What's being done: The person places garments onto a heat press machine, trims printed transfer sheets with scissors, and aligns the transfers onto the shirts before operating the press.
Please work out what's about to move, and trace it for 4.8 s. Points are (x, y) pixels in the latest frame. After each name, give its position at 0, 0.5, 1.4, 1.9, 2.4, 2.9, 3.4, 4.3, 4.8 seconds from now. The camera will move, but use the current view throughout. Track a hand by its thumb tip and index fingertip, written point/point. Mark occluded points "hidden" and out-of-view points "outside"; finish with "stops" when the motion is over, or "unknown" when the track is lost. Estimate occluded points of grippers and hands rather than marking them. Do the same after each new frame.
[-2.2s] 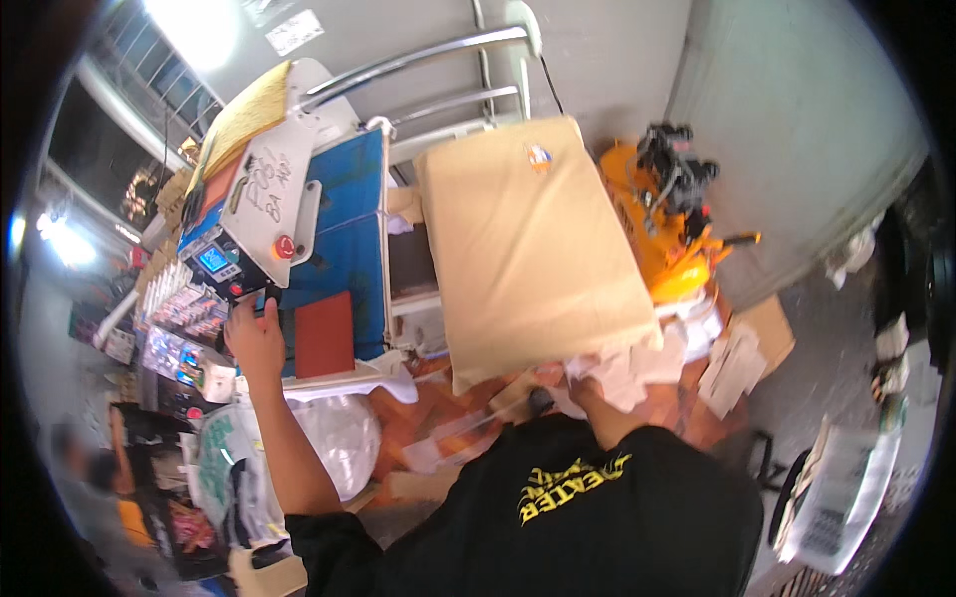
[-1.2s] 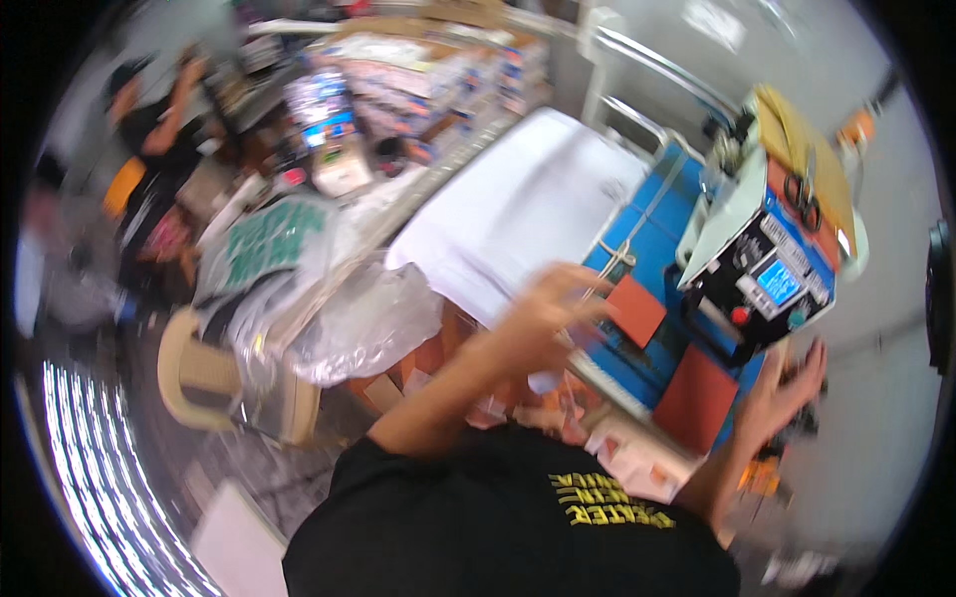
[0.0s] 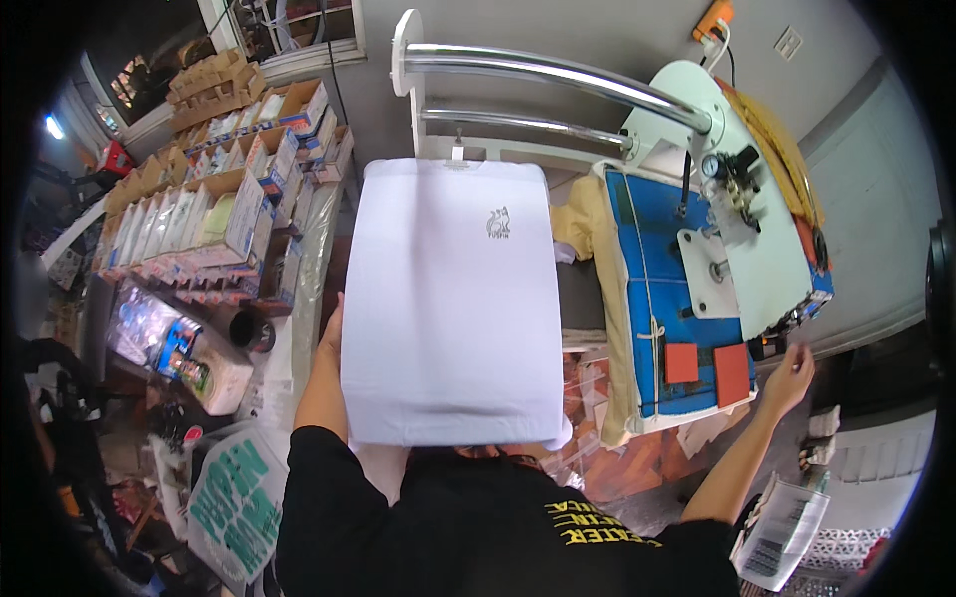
white T-shirt: (453, 298) (474, 310) (632, 517) (492, 461) (439, 313) (451, 309) (455, 289) (454, 308) (455, 316)
left hand: (338, 290)/(368, 292) (469, 282)/(469, 258) (554, 521)/(553, 525) (335, 448)/(336, 443) (216, 228)/(222, 225) (342, 190)/(342, 196) (440, 210)/(446, 192) (319, 379)/(329, 380) (313, 400)/(321, 400)
right hand: (794, 347)/(804, 342) (571, 234)/(549, 235) (760, 532)/(767, 527) (661, 460)/(653, 450) (701, 249)/(698, 251) (572, 198)/(570, 204) (457, 221)/(465, 193) (597, 384)/(583, 382) (609, 391)/(600, 385)

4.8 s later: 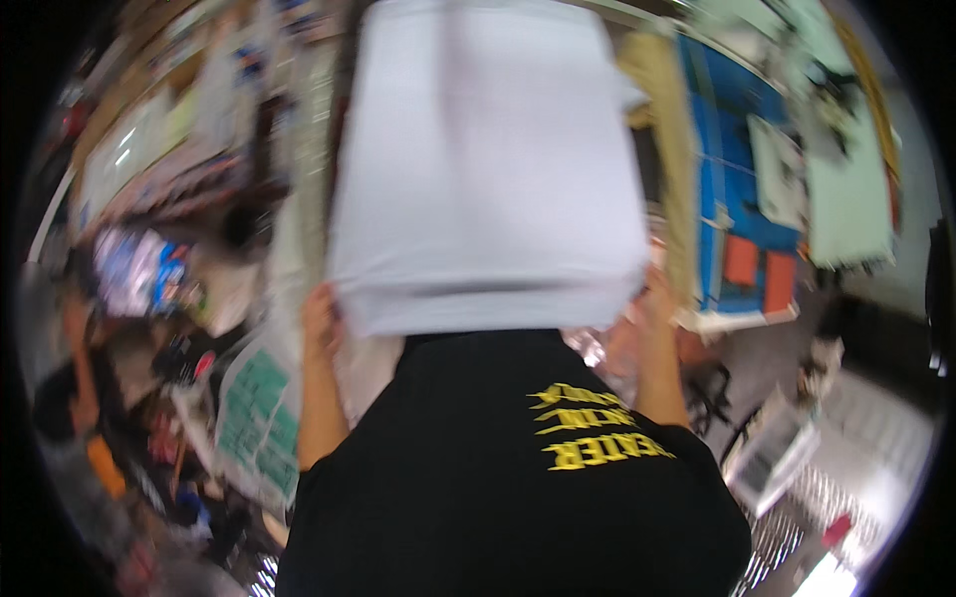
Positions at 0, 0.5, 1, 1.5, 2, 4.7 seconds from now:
white T-shirt: (485, 172) (493, 166) (493, 133) (482, 122) (482, 136) (493, 170)
green PUSPIN MOM transfer sheet: (260, 418) (260, 418) (260, 418) (260, 418) (260, 418) (508, 171)
left hand: (327, 287)/(335, 285) (337, 284)/(349, 278) (342, 94)/(373, 99) (330, 81)/(332, 79) (345, 96)/(341, 102) (429, 226)/(430, 190)
right hand: (651, 265)/(641, 257) (619, 267)/(613, 265) (608, 81)/(586, 89) (645, 97)/(650, 96) (611, 89)/(625, 102) (880, 235)/(887, 209)

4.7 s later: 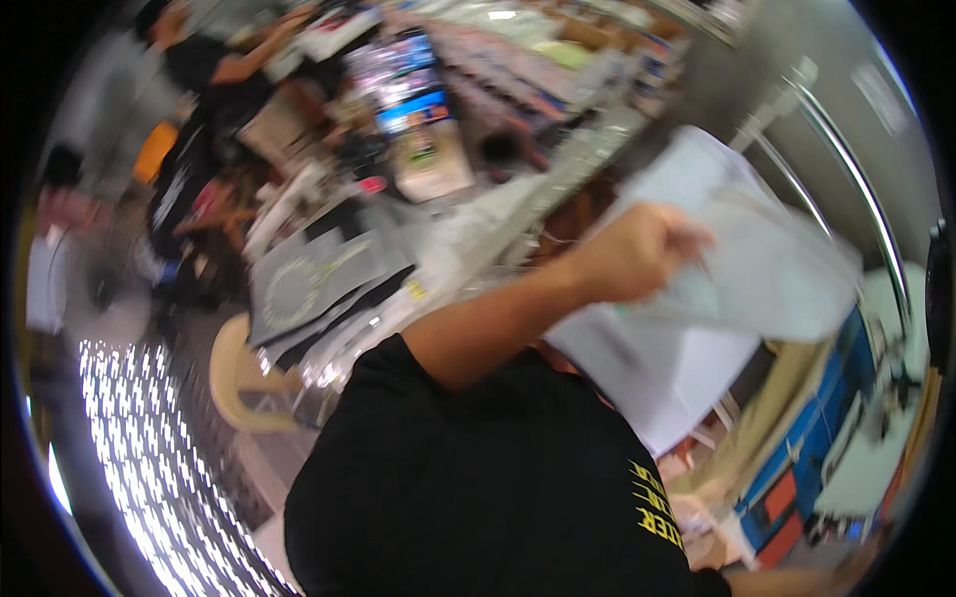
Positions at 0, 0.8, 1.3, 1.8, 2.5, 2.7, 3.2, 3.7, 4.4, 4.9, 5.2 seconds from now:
green PUSPIN MOM transfer sheet: (739, 272) (674, 275) (672, 254) (677, 255) (677, 260) (678, 265) (675, 280) (661, 302) (648, 250) stops
black-handled scissors: hidden (656, 428) (628, 405) (633, 395) (642, 389) (651, 383) (677, 361) (707, 329) (641, 414) (638, 384) (642, 382)
left hand: (695, 258)/(700, 246) (674, 291)/(680, 262) (683, 275)/(690, 250) (655, 353)/(675, 342) (662, 358)/(667, 358) (663, 361)/(669, 361) (659, 375)/(667, 375) (632, 397)/(647, 397) (622, 254)/(633, 232) (658, 340)/(677, 328) (664, 337)/(674, 336)

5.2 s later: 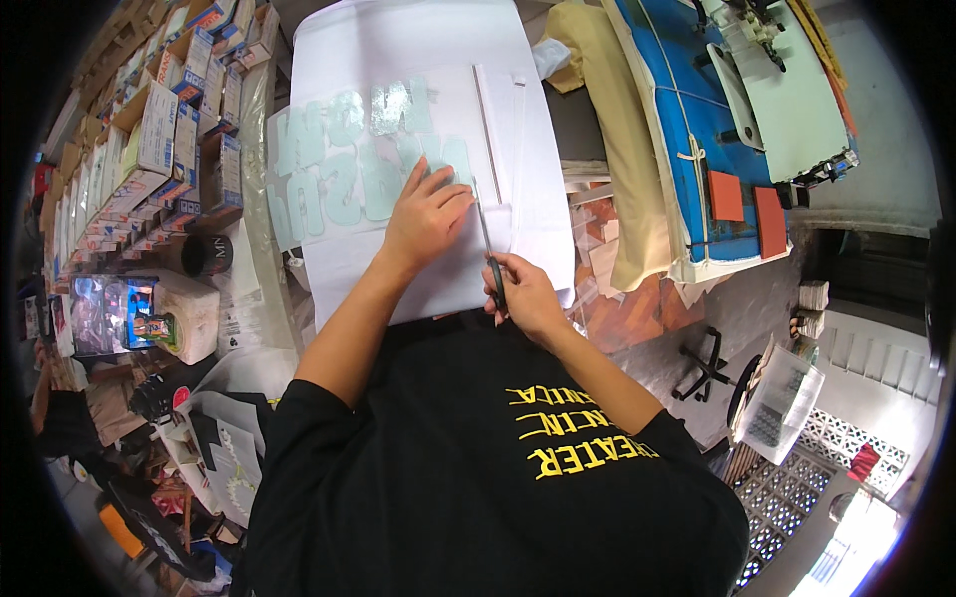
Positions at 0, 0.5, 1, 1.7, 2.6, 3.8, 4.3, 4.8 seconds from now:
green PUSPIN MOM transfer sheet: (373, 161) (377, 180) (376, 197) (407, 181) (403, 113) (410, 72) stops
black-handled scissors: (490, 257) (490, 223) (491, 180) (753, 185) hidden hidden hidden hidden
left hand: (461, 206)/(467, 195) (466, 227)/(473, 218) (461, 256)/(478, 241) (286, 205)/(292, 192) (285, 117)/(276, 105) (355, 166)/(338, 132) stops
right hand: (485, 271)/(484, 260) (479, 225)/(476, 221) (484, 176)/(482, 173) (752, 195)/(760, 163) (819, 94)/(828, 86) (493, 145)/(515, 112) stops

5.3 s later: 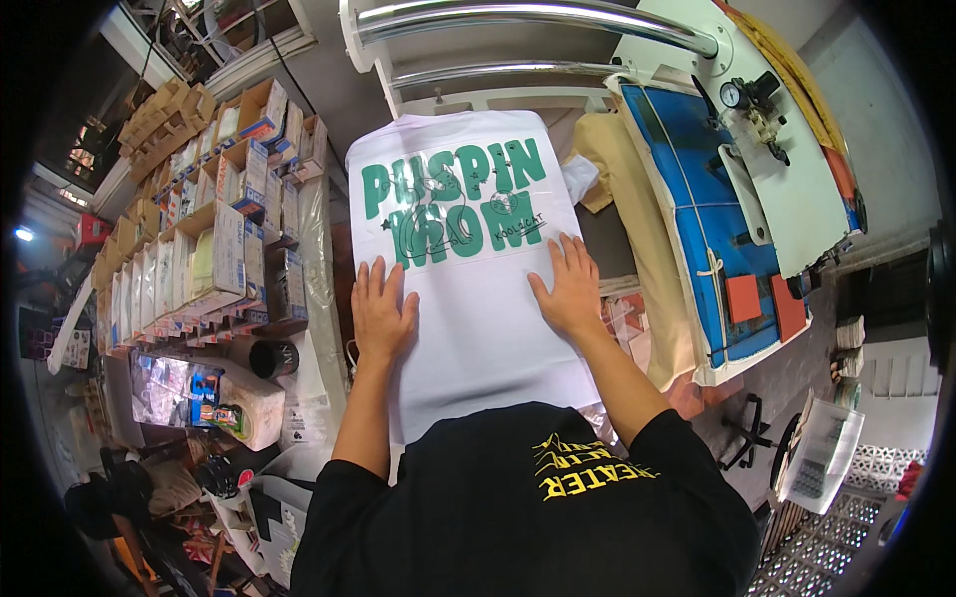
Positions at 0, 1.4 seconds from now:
green PUSPIN MOM transfer sheet: (456, 201) (458, 225)
left hand: (412, 297)/(398, 267) (309, 237)/(318, 230)
right hand: (535, 277)/(555, 242) (598, 175)/(598, 173)

